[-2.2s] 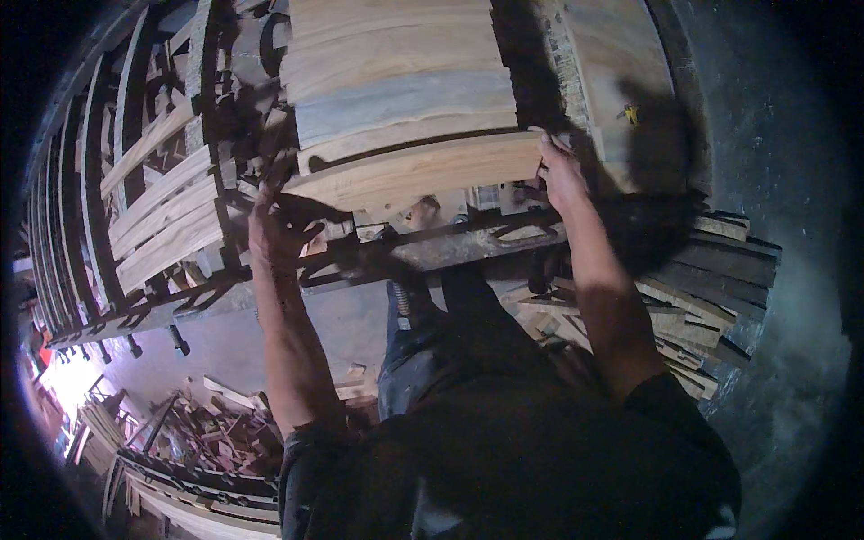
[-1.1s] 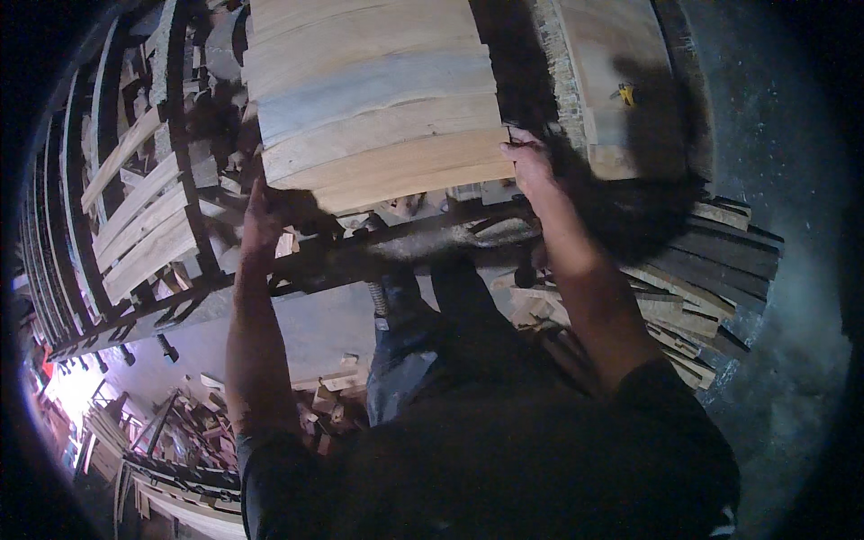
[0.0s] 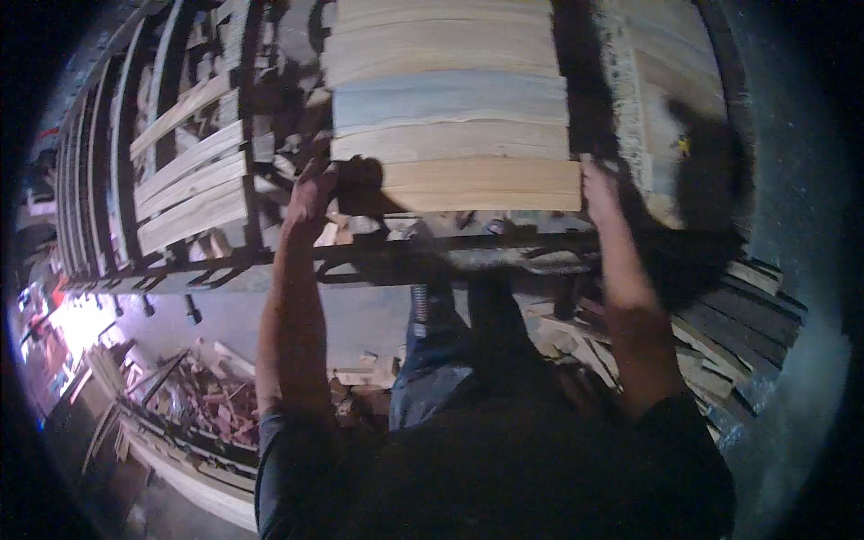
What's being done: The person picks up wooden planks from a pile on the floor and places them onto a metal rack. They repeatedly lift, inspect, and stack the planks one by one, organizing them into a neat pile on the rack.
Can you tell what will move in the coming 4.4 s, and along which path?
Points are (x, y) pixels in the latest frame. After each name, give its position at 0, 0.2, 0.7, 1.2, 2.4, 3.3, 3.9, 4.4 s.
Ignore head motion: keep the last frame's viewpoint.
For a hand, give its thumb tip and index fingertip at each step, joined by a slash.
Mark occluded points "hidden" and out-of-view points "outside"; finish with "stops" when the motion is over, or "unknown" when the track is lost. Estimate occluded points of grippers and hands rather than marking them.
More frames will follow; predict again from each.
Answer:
left hand: (335, 172)/(339, 163) (330, 170)/(333, 160) (339, 166)/(339, 154) (340, 168)/(337, 156) (439, 119)/(415, 93) (323, 171)/(344, 165) (344, 170)/(360, 167) (343, 152)/(344, 145)
right hand: (583, 160)/(580, 158) (566, 161)/(565, 161) (551, 164)/(555, 155) (557, 165)/(567, 157) (496, 128)/(515, 89) (476, 351)/(474, 329) (476, 331)/(473, 307) (483, 218)/(490, 186)

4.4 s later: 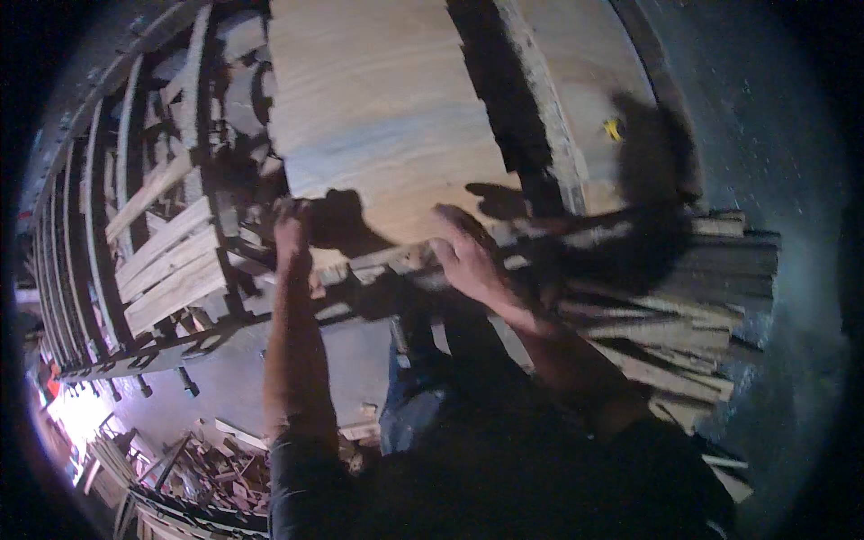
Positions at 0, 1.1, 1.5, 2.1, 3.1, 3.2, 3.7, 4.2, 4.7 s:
left hand: (304, 209)/(304, 203) (254, 120)/(275, 122) (266, 102)/(286, 105) (303, 93)/(298, 89) (321, 298)/(283, 269) (323, 393)/(289, 381) (399, 464)/(380, 453) (297, 524)/(287, 522) (360, 531)/(356, 533)
right hand: (436, 243)/(437, 214) (415, 171)/(427, 134) (410, 168)/(424, 137) (412, 159)/(422, 132) (423, 160)/(429, 127) (419, 157)/(425, 124) (387, 225)/(379, 196) (286, 353)/(253, 346) (255, 411)/(254, 416)

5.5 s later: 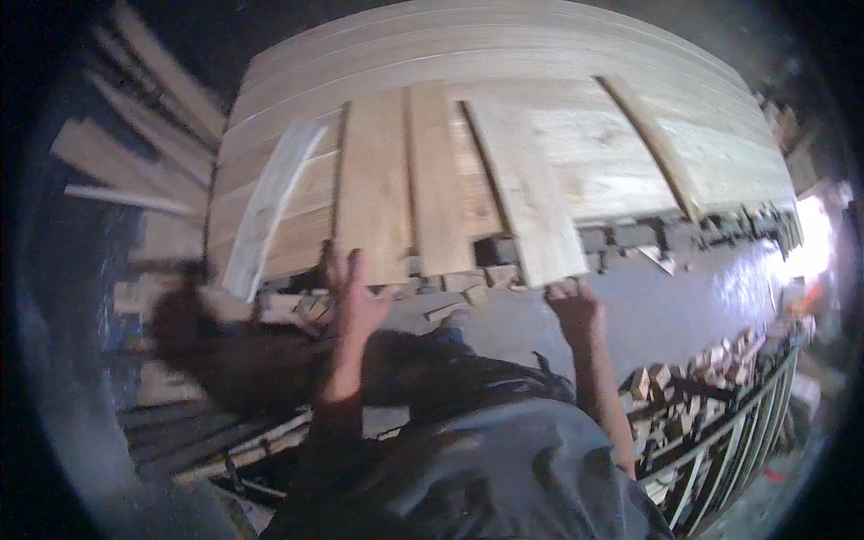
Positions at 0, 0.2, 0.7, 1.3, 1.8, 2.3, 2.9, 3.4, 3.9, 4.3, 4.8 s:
wide pale knotted plank: (527, 189) (529, 179) (507, 159) hidden hidden hidden hidden hidden hidden hidden hidden
wide tan wooden plank: (374, 186) (379, 173) (418, 158) hidden hidden hidden hidden hidden hidden hidden hidden
left hand: (391, 288)/(360, 249) (393, 286)/(363, 237) (384, 235)/(370, 219) (643, 250)/(628, 219) (716, 286)/(725, 281) (786, 283)/(789, 282) (782, 276)/(779, 271) (823, 300)/(826, 300) (832, 296)/(833, 294) (835, 292)/(836, 290) (836, 273)/(837, 271)
right hand: (565, 292)/(561, 284) (551, 274)/(548, 275) (517, 234)/(517, 234) (668, 322)/(665, 318) (709, 346)/(709, 346) (688, 377)/(684, 375) (802, 310)/(802, 309) (818, 303)/(818, 304) (829, 298)/(829, 300) (830, 298)/(831, 299) (833, 273)/(833, 273)

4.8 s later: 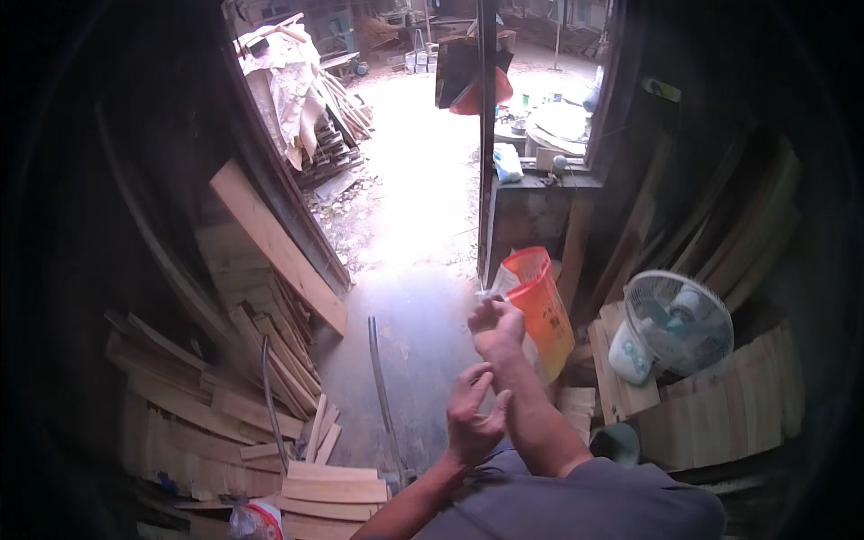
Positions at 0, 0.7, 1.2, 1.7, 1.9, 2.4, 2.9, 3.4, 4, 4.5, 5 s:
metal handcart loaded with planks: (331, 502) (331, 502) (331, 502) (331, 502) (331, 502) (331, 502) (346, 532) (351, 530) (346, 531) (347, 518) outside
left hand: (505, 393)/(494, 373) (371, 218)/(365, 211) (296, 197)/(302, 191) (277, 228)/(277, 227) (279, 236)/(273, 237) (265, 280)/(257, 284) (380, 332)/(392, 337) (382, 343)/(386, 339) (394, 318)/(402, 317) (377, 343)/(376, 343) (384, 447)/(382, 448)
right hand: (493, 302)/(496, 296) (359, 169)/(360, 166) (284, 188)/(277, 189) (245, 241)/(241, 245) (232, 257)/(228, 264) (229, 316)/(225, 326) (273, 346)/(263, 350) (276, 362)/(272, 360) (274, 333)/(270, 334) (248, 312)/(243, 312) (224, 362)/(219, 361)

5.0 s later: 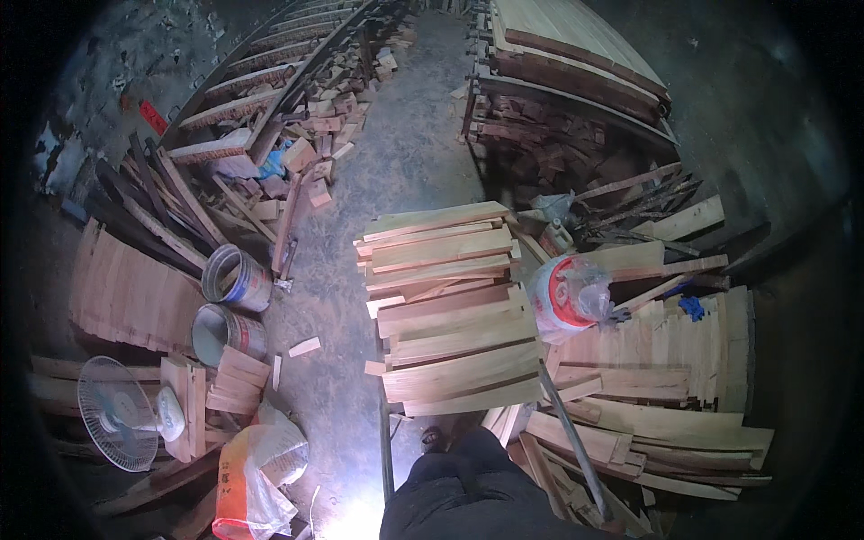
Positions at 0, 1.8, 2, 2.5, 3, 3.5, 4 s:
metal handcart loaded with planks: (452, 308) (397, 121) (381, 114) (387, 110) (387, 110) (377, 135) (381, 141)
left hand: (384, 438)/(388, 436) (275, 276)/(267, 275) (296, 279)/(290, 272) (376, 316)/(362, 314) (348, 280)/(336, 280) (269, 277)/(257, 277) (282, 288)/(279, 292)
right hand: (594, 511)/(602, 510) (428, 295)/(448, 289) (377, 330)/(376, 332) (521, 286)/(520, 283) (490, 294)/(488, 290) (409, 309)/(416, 312) (433, 320)/(442, 313)

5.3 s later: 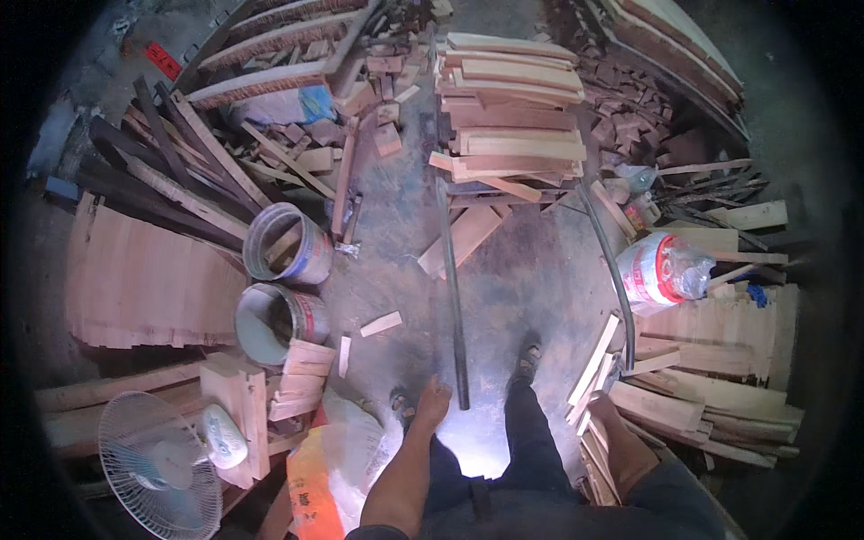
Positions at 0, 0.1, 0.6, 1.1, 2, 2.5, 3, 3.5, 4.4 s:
wide yellowish wooden plank: (510, 47) (510, 47) (510, 47) (510, 47) (510, 47) (513, 47) (518, 58) outside (310, 37)
left hand: (447, 391)/(431, 376) (428, 400)/(416, 384) (348, 419)/(342, 404) (329, 296)/(322, 287) (275, 157)/(276, 155) (306, 72)/(310, 68) (356, 36)/(357, 38) outside (305, 34)/(305, 34)
right hand: (586, 403)/(587, 397) (552, 424)/(550, 413) (510, 426)/(507, 415) (494, 374)/(501, 371) (457, 112)/(460, 114) (503, 69)/(512, 73) (520, 75)/(529, 82) (442, 6)/(444, 11) (388, 75)/(392, 74)

